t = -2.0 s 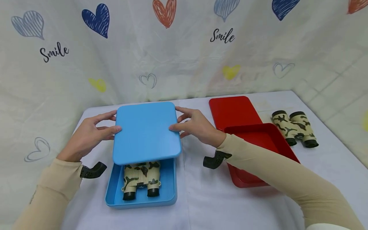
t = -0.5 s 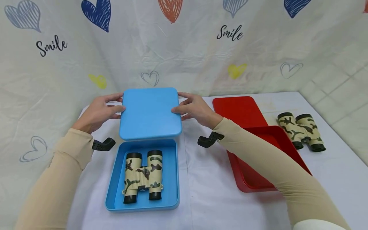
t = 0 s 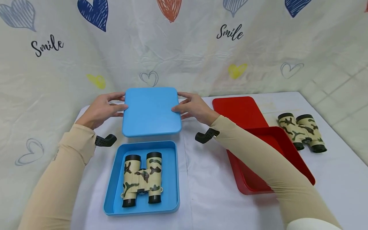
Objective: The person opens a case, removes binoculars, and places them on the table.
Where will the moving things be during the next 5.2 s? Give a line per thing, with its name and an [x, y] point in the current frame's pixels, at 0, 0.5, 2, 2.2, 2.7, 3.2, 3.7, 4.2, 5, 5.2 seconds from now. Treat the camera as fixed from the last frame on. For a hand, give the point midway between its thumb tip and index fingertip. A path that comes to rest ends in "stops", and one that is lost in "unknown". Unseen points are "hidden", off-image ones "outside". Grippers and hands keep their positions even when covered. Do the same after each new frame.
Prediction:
light blue case lid: [152, 112] [152, 114] [155, 122] stops
left hand: [130, 100] [133, 104] [137, 117] [137, 117] [137, 116] [130, 116] [125, 121] [124, 129] [125, 147] [124, 150]
right hand: [179, 100] [178, 103] [180, 113] [180, 113] [181, 113] [182, 109] [181, 114] [180, 126] [172, 141] [170, 146]

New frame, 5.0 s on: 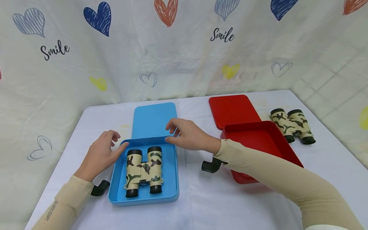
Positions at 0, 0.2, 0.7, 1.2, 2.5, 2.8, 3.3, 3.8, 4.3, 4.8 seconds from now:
left hand: [127, 142] [126, 145] [126, 147] [121, 152] stops
right hand: [171, 136] [169, 140] [163, 143] [156, 149] [146, 176] [144, 177] stops

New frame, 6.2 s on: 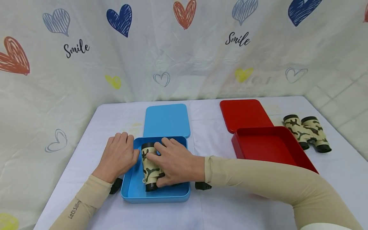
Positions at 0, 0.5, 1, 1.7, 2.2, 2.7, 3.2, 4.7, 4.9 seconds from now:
camouflage binoculars: [161, 165] [160, 160] [163, 156] [172, 150] [179, 147] [185, 145] [192, 144] [208, 147] [210, 148]
right hand: [156, 171] [157, 166] [159, 162] [167, 156] [175, 152] [182, 150] [189, 148] [206, 151] [207, 153]

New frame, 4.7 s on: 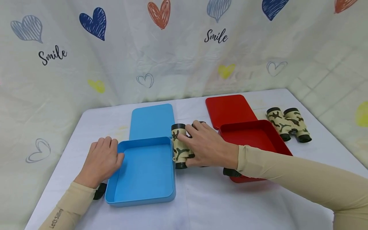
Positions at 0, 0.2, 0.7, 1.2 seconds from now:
camouflage binoculars: [190, 145] [192, 146] [194, 149] [193, 153]
right hand: [188, 150] [190, 151] [192, 155] [190, 158]

